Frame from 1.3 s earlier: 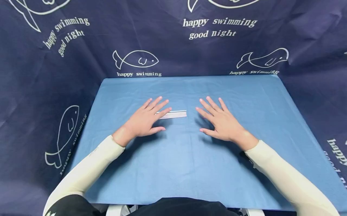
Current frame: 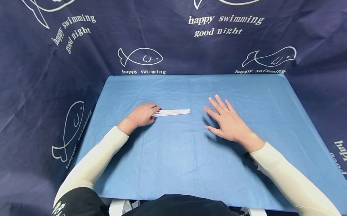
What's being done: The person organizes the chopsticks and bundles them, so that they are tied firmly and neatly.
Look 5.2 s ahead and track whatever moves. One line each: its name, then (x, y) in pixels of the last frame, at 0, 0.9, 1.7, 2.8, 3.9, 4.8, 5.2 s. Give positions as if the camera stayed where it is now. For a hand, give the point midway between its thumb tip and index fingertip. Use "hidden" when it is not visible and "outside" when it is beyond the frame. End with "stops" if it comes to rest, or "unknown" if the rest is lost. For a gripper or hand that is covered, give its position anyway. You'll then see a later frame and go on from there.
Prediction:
bundle of white chopsticks: (168, 113) (166, 114) (172, 116) (178, 117) (176, 117) (171, 117) (175, 116)
left hand: (159, 113) (158, 117) (163, 118) (171, 119) (179, 122) (186, 119) (181, 119)
right hand: (208, 119) (214, 122) (205, 116) (198, 113) (200, 103) (195, 107) (198, 106)

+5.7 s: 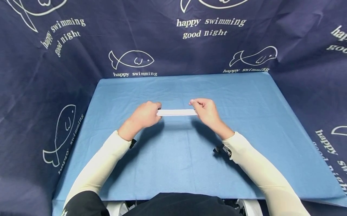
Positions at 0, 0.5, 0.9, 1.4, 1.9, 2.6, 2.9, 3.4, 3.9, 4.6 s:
left hand: (162, 114) (163, 116) (170, 117) (170, 117) (171, 118) (170, 116) (170, 117) (171, 116) (166, 114) (162, 116)
right hand: (194, 102) (195, 103) (198, 100) (202, 91) (200, 92) (196, 94) (195, 95) (192, 95) (198, 93) (202, 112)

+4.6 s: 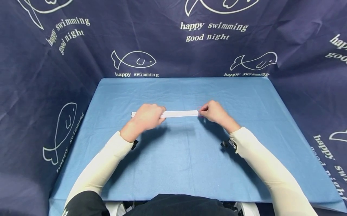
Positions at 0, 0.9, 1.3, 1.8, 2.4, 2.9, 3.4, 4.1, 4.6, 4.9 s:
red rubber band: (202, 111) (200, 110) (199, 112) (196, 121) (197, 119) (190, 114) stops
right hand: (203, 113) (206, 117) (204, 119) (203, 113) (201, 116) (197, 124) (197, 119) (198, 118) (199, 119) (194, 120)

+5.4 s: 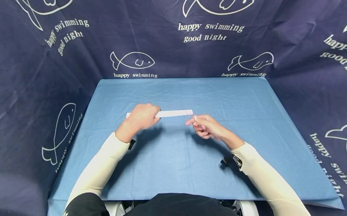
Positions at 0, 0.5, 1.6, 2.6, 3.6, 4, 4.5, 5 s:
bundle of white chopsticks: (160, 114) (164, 121) (158, 108) (158, 109) (158, 112) (160, 116) (165, 122) (163, 114)
red rubber band: (188, 116) (191, 124) (186, 110) (185, 114) (186, 115) (186, 119) (191, 127) (189, 115)
left hand: (159, 117) (163, 124) (158, 111) (157, 112) (156, 115) (159, 119) (163, 123) (162, 117)
right hand: (193, 121) (194, 122) (201, 118) (193, 119) (191, 128) (193, 129) (195, 124) (193, 124)

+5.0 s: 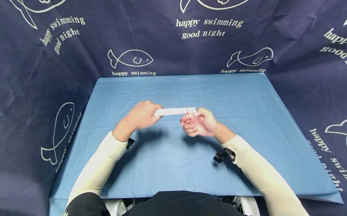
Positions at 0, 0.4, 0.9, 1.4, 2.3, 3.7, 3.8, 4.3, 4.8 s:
bundle of white chopsticks: (162, 112) (156, 105) (157, 108) (159, 115) (158, 110) (160, 115) (160, 115) (165, 121) (166, 118)
red rubber band: (188, 113) (183, 104) (183, 109) (185, 116) (185, 110) (187, 114) (187, 115) (190, 124) (192, 118)
left hand: (161, 115) (156, 109) (154, 111) (157, 117) (156, 114) (158, 118) (158, 118) (162, 124) (164, 121)
right hand: (192, 121) (190, 120) (184, 122) (188, 127) (192, 118) (190, 127) (192, 127) (198, 126) (198, 120)

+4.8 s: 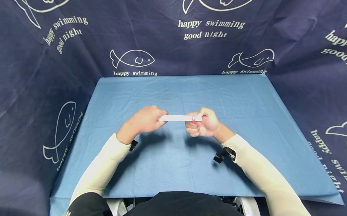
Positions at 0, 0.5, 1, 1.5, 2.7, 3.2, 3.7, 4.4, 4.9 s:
bundle of white chopsticks: (168, 118) (163, 113) (161, 114) (163, 115) (168, 116) (171, 118) (171, 119) (174, 122) (173, 118)
red rubber band: (194, 118) (190, 111) (189, 111) (191, 113) (190, 116) (190, 119) (188, 119) (189, 123) (191, 118)
left hand: (166, 121) (162, 117) (160, 118) (162, 120) (167, 120) (173, 121) (171, 123) (178, 128) (169, 123)
right hand: (200, 120) (194, 114) (199, 112) (197, 114) (198, 118) (187, 122) (196, 121) (188, 126) (198, 121)

